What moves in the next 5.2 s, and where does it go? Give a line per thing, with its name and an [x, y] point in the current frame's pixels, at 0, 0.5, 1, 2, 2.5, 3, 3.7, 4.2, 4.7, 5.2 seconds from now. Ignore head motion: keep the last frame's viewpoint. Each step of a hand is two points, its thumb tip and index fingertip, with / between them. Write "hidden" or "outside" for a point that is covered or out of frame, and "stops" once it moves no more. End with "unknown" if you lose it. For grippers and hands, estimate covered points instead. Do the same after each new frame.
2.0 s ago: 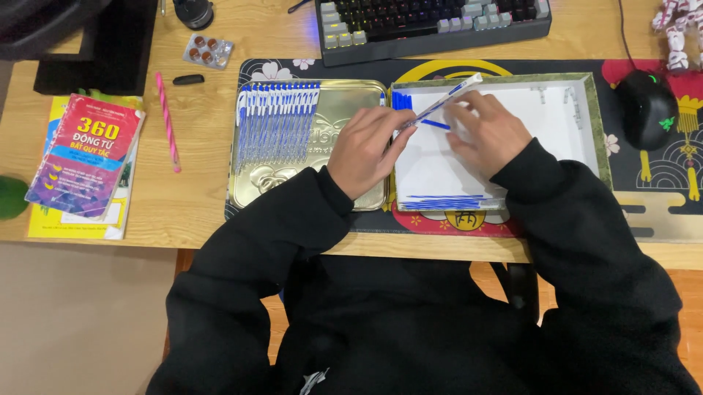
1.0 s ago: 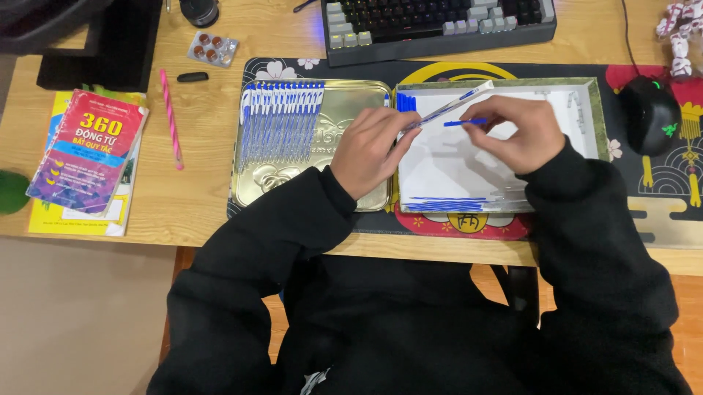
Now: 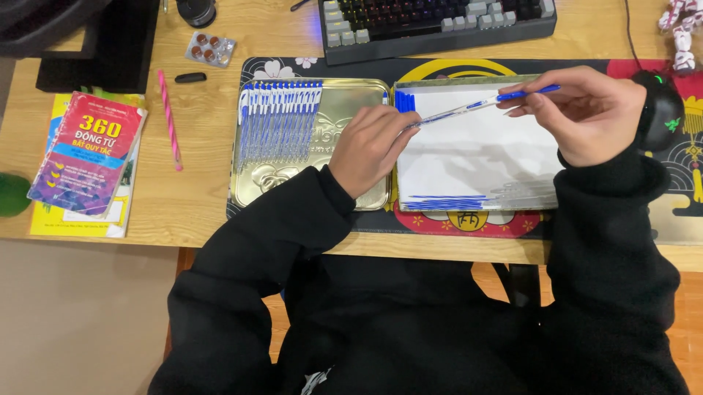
clear pen with white clip and blue refill: [451, 112] [451, 110] [450, 111] [449, 127] [449, 135] [445, 137] [443, 135] [385, 110] [327, 114] [322, 114]
blue pen plunger: [528, 93] [525, 92] [518, 100] [501, 135] [495, 145] hidden hidden hidden hidden hidden
left hand: [417, 133]/[418, 122] [414, 129]/[415, 120] [411, 126]/[412, 114] [416, 129]/[416, 119] [417, 134]/[419, 124] [414, 138]/[418, 128] [421, 144]/[429, 131] [385, 132]/[384, 97] [325, 137]/[327, 97] [331, 131]/[325, 98]
right hand: [523, 94]/[526, 87] [522, 93]/[523, 88] [513, 102]/[507, 96] [492, 149]/[460, 122] [500, 150]/[460, 131] [485, 151]/[456, 139] [458, 136]/[449, 130] [476, 104]/[465, 74] [469, 111]/[456, 84] [471, 112]/[448, 93]

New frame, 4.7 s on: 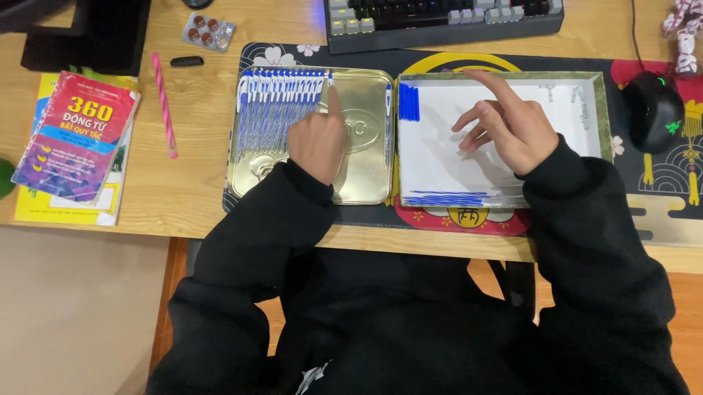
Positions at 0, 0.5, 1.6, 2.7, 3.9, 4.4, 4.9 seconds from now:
clear pen barrel with white clip: hidden hidden hidden [527, 184] [479, 138] [461, 147] [470, 154]
left hand: [325, 128]/[330, 87] [332, 123]/[327, 88] [343, 113]/[328, 112] [342, 106]/[328, 105] [412, 134]/[415, 117] [439, 153]/[443, 144] [438, 157]/[448, 147]
right hand: [477, 106]/[464, 78] [480, 107]/[456, 87] [445, 161]/[442, 157] [506, 181]/[504, 173] [474, 148]/[465, 138] [458, 147]/[459, 138] [560, 78]/[568, 83]

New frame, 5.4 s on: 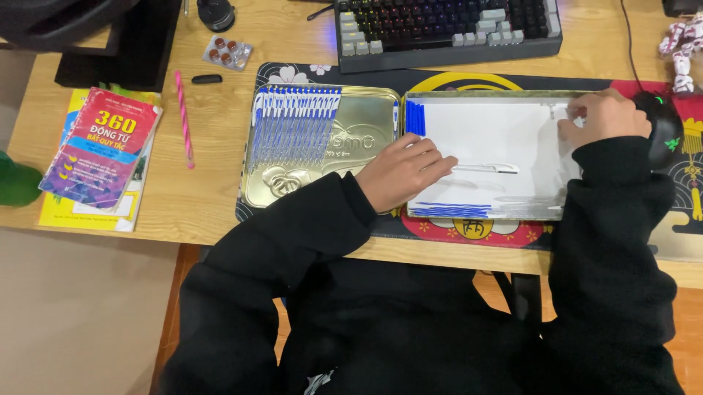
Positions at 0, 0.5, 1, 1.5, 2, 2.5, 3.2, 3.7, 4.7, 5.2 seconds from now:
clear pen barrel with white clip: [472, 168] [470, 165] [469, 165] [469, 165] [470, 157] [464, 133] stops
small metal pen spring: hidden hidden hidden [554, 113] [542, 137] [510, 118] hidden hidden hidden hidden
thin blue ink refill: hidden hidden hidden hidden hidden hidden hidden [452, 211] [489, 173] [564, 137]
left hand: [443, 171]/[453, 160] [442, 169]/[450, 159] [442, 168]/[449, 160] [443, 168]/[449, 160] [441, 163]/[447, 154] [438, 152]/[440, 138] [438, 150]/[446, 135] [436, 149]/[445, 135] [438, 150]/[440, 139] [437, 148]/[439, 139]
right hand: [564, 119]/[575, 113] [561, 119]/[569, 117] [563, 113]/[572, 116] [552, 112]/[565, 117] [538, 118]/[549, 114] [523, 115]/[504, 113] [462, 174]/[461, 155] [457, 213]/[458, 207] [495, 180]/[488, 172] [559, 138]/[551, 130]

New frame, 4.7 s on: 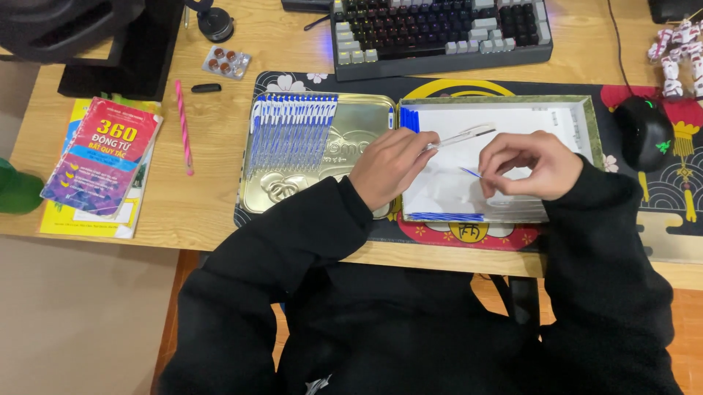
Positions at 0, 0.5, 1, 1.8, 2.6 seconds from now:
clear pen barrel with white clip: [454, 138] [455, 138] [455, 140] [457, 141] [439, 122]
thin blue ink refill: [483, 177] [556, 141] [581, 124] [566, 116] [432, 127]
left hand: [433, 154]/[435, 144] [433, 153]/[434, 144] [433, 152]/[435, 143] [434, 152]/[436, 143] [426, 142]/[430, 126]
right hand: [489, 183]/[483, 175] [551, 142]/[543, 134] [551, 126]/[538, 129] [539, 121]/[523, 127] [434, 180]/[421, 143]

